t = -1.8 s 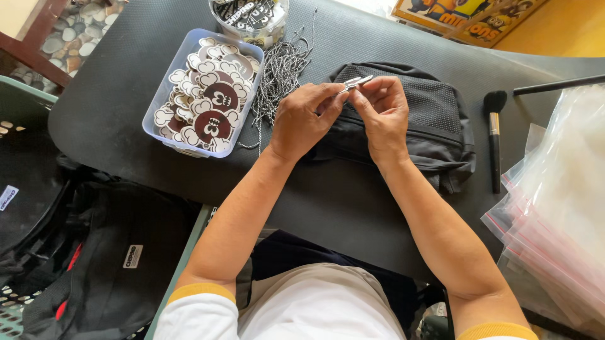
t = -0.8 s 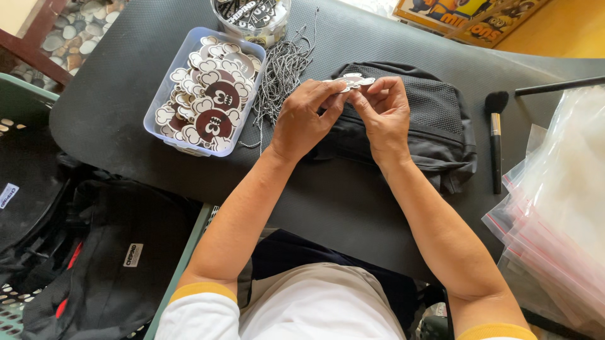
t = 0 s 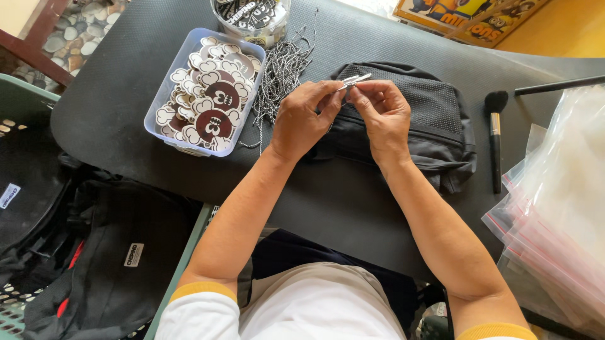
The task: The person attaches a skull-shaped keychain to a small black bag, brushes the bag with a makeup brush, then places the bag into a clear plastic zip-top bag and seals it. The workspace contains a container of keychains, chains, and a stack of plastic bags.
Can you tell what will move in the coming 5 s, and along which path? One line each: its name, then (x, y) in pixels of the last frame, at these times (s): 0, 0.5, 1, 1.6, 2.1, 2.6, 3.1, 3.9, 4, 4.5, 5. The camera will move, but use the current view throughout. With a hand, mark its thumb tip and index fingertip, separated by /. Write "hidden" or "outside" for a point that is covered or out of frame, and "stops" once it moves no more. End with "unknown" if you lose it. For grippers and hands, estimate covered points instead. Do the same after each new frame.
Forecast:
left hand: (341, 92)/(344, 87) (345, 93)/(346, 89) (336, 84)/(336, 78) (338, 88)/(339, 86) (341, 90)/(343, 88) (342, 91)/(345, 88) (342, 92)/(346, 88) (342, 94)/(346, 89) (339, 91)/(350, 91) (340, 94)/(347, 94) (330, 121)/(308, 118)
right hand: (352, 88)/(359, 83) (351, 87)/(352, 88) (354, 90)/(360, 86) (351, 90)/(361, 91) (349, 88)/(364, 92) (347, 90)/(363, 92) (351, 90)/(365, 92) (348, 93)/(363, 66) (347, 92)/(359, 67) (349, 94)/(353, 84) (350, 95)/(353, 89)

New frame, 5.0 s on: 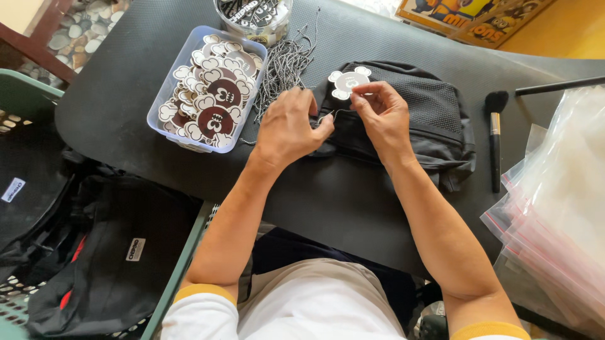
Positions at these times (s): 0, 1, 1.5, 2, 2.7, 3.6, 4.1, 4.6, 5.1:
skull-and-crossbones tag with string: (350, 83) (337, 121) (337, 120) (338, 118) (337, 121) (338, 123) (333, 120) (331, 121) (337, 118)
left hand: (330, 119)/(309, 116) (340, 109)/(341, 106) (344, 111)/(346, 105) (348, 114)/(348, 109) (352, 107)/(353, 102) (344, 111)/(345, 104) (341, 110)/(340, 109) (332, 109)/(328, 107) (334, 113)/(331, 110)
right hand: (351, 94)/(354, 87) (350, 100)/(355, 87) (348, 99)/(353, 89) (348, 98)/(352, 88) (352, 96)/(358, 87) (348, 107)/(339, 105) (346, 114)/(339, 107) (348, 120)/(339, 114) (358, 109)/(346, 100)

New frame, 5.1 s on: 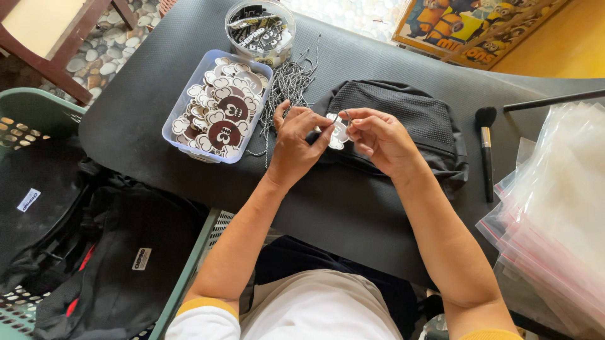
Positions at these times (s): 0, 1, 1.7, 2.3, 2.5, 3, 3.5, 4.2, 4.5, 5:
right hand: (356, 123)/(345, 115) (341, 133)/(329, 114) (337, 127)/(327, 119) (335, 125)/(333, 122) (345, 122)/(345, 115) (334, 126)/(332, 123) (337, 121)/(336, 119) (331, 127)/(331, 123) (333, 126)/(333, 120) (336, 122)/(336, 117)

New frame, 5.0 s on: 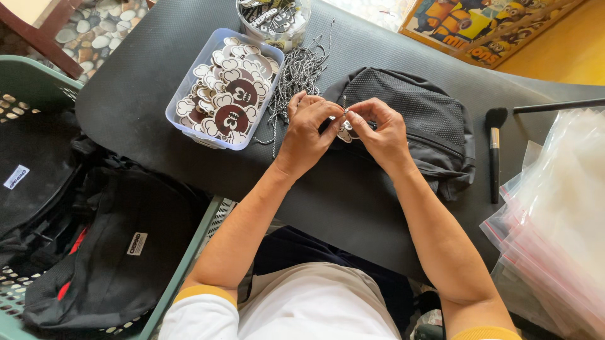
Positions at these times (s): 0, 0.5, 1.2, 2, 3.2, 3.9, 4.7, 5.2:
skull-and-crossbones tag with string: (348, 129) (348, 127) (347, 127) (352, 127) (353, 127) (345, 138) (341, 141) (338, 145)
left hand: (345, 119)/(343, 119) (344, 117)/(343, 115) (344, 116)/(342, 113) (342, 117)/(342, 112) (345, 107)/(342, 118) (356, 108)/(351, 117) (350, 110)/(348, 119) (350, 107)/(348, 118)
right hand: (348, 113)/(349, 108) (348, 110)/(347, 107) (346, 112)/(344, 110) (349, 111)/(349, 109) (352, 115)/(350, 115) (364, 113)/(363, 112) (351, 115)/(348, 111) (352, 115)/(351, 112)

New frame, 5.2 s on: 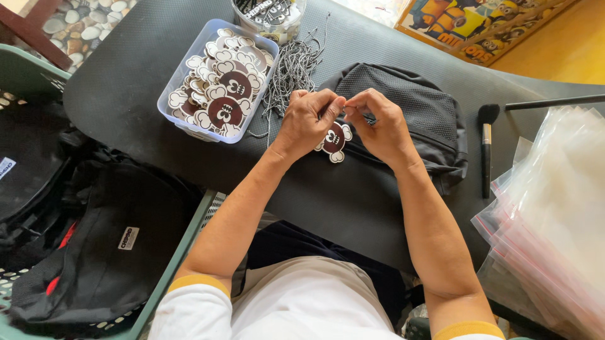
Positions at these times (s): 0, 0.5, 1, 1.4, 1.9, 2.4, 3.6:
skull-and-crossbones tag with string: (332, 139) (332, 138) (330, 137) (345, 120) (354, 104) stops
left hand: (344, 101)/(342, 112) (341, 113)/(341, 109) (342, 109)/(344, 103) (337, 102)/(340, 98) (331, 103)/(332, 97) (336, 103)/(334, 94) (287, 17)/(281, 16)
right hand: (346, 109)/(346, 106) (346, 107)/(345, 106) (348, 113)/(350, 107) (349, 111)/(350, 101) (380, 90)/(391, 69) (369, 99)/(376, 87) (366, 98)/(372, 90)

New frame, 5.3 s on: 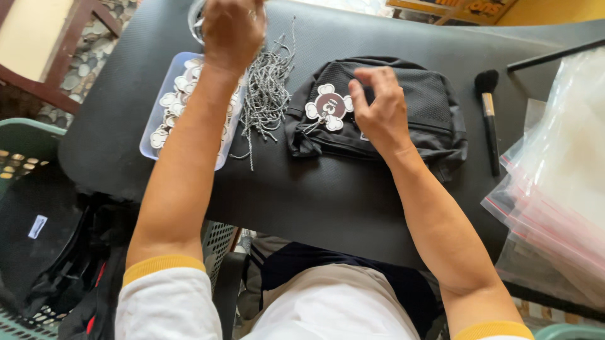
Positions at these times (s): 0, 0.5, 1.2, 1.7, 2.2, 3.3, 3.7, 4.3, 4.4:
black makeup brush: (490, 121) (498, 112) (509, 98) (450, 78) (432, 82) (405, 71) (446, 77) (485, 105) (526, 97)
left hand: (274, 10)/(280, 2) (382, 127)/(375, 134) (328, 78)/(311, 77) (325, 74)/(318, 76) stops
right hand: (355, 82)/(356, 75) (471, 82)/(470, 77) (508, 105)/(515, 104) (469, 96)/(470, 91) (448, 82)/(447, 80) (427, 66)/(425, 67) (480, 66)/(475, 70) (510, 91)/(508, 99) (514, 95)/(512, 102)

